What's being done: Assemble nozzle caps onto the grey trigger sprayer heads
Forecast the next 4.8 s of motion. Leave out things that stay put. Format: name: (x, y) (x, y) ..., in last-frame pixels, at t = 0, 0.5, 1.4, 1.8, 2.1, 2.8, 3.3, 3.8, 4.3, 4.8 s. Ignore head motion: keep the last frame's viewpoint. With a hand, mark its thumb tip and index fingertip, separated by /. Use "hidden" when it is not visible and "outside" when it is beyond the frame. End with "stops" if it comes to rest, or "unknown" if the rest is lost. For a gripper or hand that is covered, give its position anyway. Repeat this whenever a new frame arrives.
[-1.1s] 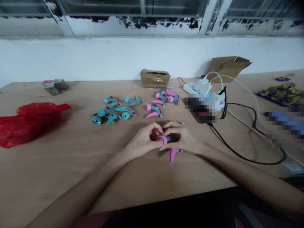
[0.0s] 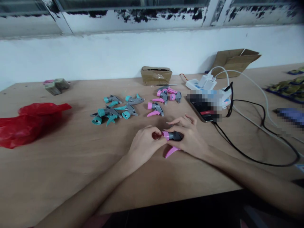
pink and grey trigger sprayer head: (174, 137) (177, 133) (176, 134) (176, 135) (176, 135) (175, 136) (176, 136) (177, 107) stops
pink and grey trigger sprayer head: (163, 95) (163, 95) (163, 95) (163, 95) (163, 95) (163, 95) (163, 95) (163, 95) (160, 93) (169, 82)
small white washer: hidden (157, 129) (167, 133) (168, 134) (168, 134) hidden hidden hidden hidden hidden
left hand: (165, 138)/(162, 139) (156, 132)/(156, 135) (164, 133)/(161, 136) (165, 137)/(165, 135) (165, 137)/(166, 136) (164, 137)/(164, 137) (167, 139)/(168, 138) (163, 135)/(164, 132) (159, 134)/(162, 132) (158, 134)/(161, 133)
right hand: (166, 139)/(167, 135) (168, 136)/(171, 131) (168, 141)/(166, 129) (168, 143)/(167, 130) (168, 142)/(166, 131) (167, 142)/(166, 132) (167, 144)/(167, 134) (168, 110)/(172, 107) (157, 92)/(160, 89) (161, 82)/(163, 82)

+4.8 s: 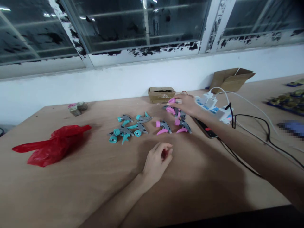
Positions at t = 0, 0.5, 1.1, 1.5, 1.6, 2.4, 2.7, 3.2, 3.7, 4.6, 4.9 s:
pink and grey trigger sprayer head: (176, 103) (195, 148) (187, 161) (187, 162) (187, 162) (186, 158) (186, 154) (188, 153) (187, 155) (187, 159) (188, 158)
small white washer: hidden (187, 143) hidden hidden hidden hidden hidden (174, 146) (181, 153) (181, 158) (181, 157)
left hand: (170, 152)/(173, 150) (171, 148)/(172, 151) (177, 165)/(174, 160) (180, 167)/(174, 160) (180, 167)/(174, 160) (174, 159)/(177, 159) (175, 155)/(178, 157) (170, 145)/(173, 147) (177, 153)/(176, 154) (178, 159)/(180, 158) (180, 159)/(180, 159)
right hand: (169, 104)/(170, 102) (188, 149)/(182, 144) (180, 173)/(177, 159) (180, 169)/(180, 161) (180, 169)/(180, 161) (181, 158)/(181, 156) (179, 155)/(180, 152) (183, 158)/(184, 147) (181, 163)/(181, 150) (181, 166)/(181, 156) (181, 164)/(182, 156)

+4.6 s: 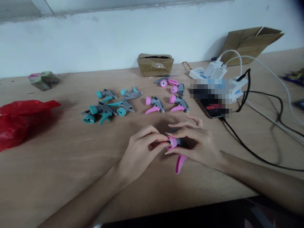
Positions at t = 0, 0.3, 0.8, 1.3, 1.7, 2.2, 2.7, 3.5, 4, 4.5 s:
pink and grey trigger sprayer head: (178, 144) (179, 143) (178, 144) (176, 134) (157, 95) (160, 96) stops
pink and grey trigger sprayer head: (167, 82) (167, 82) (167, 82) (167, 82) (166, 82) (166, 81) (165, 81) (172, 135) (176, 151) (177, 150)
small white washer: (170, 142) (171, 142) (169, 136) (168, 130) hidden hidden hidden hidden hidden hidden
small white washer: (163, 83) (163, 83) (163, 83) (163, 83) (162, 81) (160, 79) (158, 77) (165, 133) hidden hidden
left hand: (167, 144)/(168, 143) (168, 144)/(169, 145) (167, 144)/(171, 144) (162, 140)/(168, 130) (150, 129)/(153, 127) (146, 126)/(149, 128) (147, 127)/(151, 131) (157, 136)/(161, 132) (167, 154)/(168, 140) (167, 157)/(169, 142)
right hand: (169, 152)/(170, 140) (170, 150)/(172, 141) (169, 154)/(170, 140) (168, 138)/(168, 126) (148, 96)/(152, 94) unknown

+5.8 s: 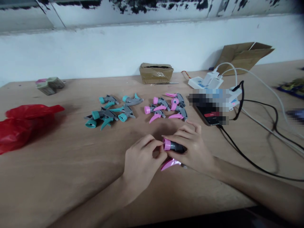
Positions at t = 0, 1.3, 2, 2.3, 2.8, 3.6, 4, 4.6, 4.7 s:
pink and grey trigger sprayer head: (174, 148) (175, 147) (176, 148) (176, 148) (173, 147) (163, 104) stops
pink and grey trigger sprayer head: (177, 100) (177, 100) (177, 100) (177, 100) (177, 100) (177, 100) (175, 98) (164, 133) (163, 134)
left hand: (158, 147)/(161, 149) (165, 148)/(165, 146) (164, 149)/(165, 148) (165, 149)/(164, 150) (164, 147)/(166, 151) (148, 135)/(152, 134) (148, 132)/(151, 133) (151, 136)/(154, 135) (154, 140)/(156, 137)
right hand: (166, 149)/(165, 141) (167, 154)/(163, 138) (167, 154)/(163, 139) (167, 153)/(163, 139) (165, 149)/(162, 135) (162, 95)/(159, 86) (176, 102)/(172, 102) (164, 142)/(157, 134) (163, 147)/(156, 139)

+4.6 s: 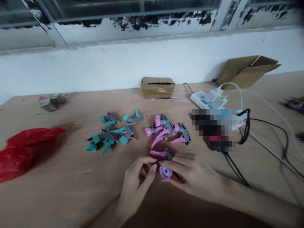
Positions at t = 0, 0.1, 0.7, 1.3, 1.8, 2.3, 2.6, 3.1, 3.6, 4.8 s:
pink and grey trigger sprayer head: (167, 163) (166, 163) (165, 169) (167, 168) (166, 170) (172, 171) (175, 179) (176, 173) stops
small white washer: (165, 172) (165, 172) (164, 174) (164, 176) hidden hidden hidden hidden (164, 165) (169, 173)
left hand: (154, 168)/(156, 165) (157, 172)/(159, 168) (163, 182)/(162, 172) (166, 179)/(164, 170) (161, 182)/(164, 171) (161, 182)/(166, 172) (164, 181)/(168, 173) (164, 176)/(165, 175) (156, 168)/(159, 169) (166, 176)/(167, 172)
right hand: (167, 176)/(160, 166) (166, 179)/(159, 169) (165, 186)/(158, 173) (167, 182)/(161, 171) (168, 179)/(162, 174) (167, 181)/(164, 175) (168, 183)/(165, 179) (171, 173)/(170, 171) (168, 172)/(172, 168) (166, 183)/(167, 167)

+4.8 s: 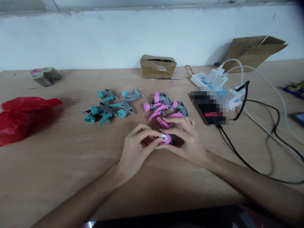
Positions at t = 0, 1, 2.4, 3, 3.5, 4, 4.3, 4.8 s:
pink and grey trigger sprayer head: (170, 136) (169, 143) (169, 96) (172, 103) stops
teal and grey trigger sprayer head: (104, 111) (104, 111) (104, 111) (103, 113) (139, 129) (168, 152) (166, 154) (166, 155)
left hand: (161, 140)/(162, 138) (161, 145)/(163, 145) (145, 133)/(151, 138) (92, 118)/(90, 109) (124, 140)/(123, 127) (160, 159)/(157, 151) (157, 161)/(155, 141) (157, 159)/(159, 144)
right hand: (161, 147)/(162, 133) (161, 153)/(161, 139) (166, 97)/(166, 96) (175, 128)/(170, 120) (164, 156)/(163, 134) (159, 160)/(157, 150) (156, 163)/(155, 153) (154, 166)/(157, 154)

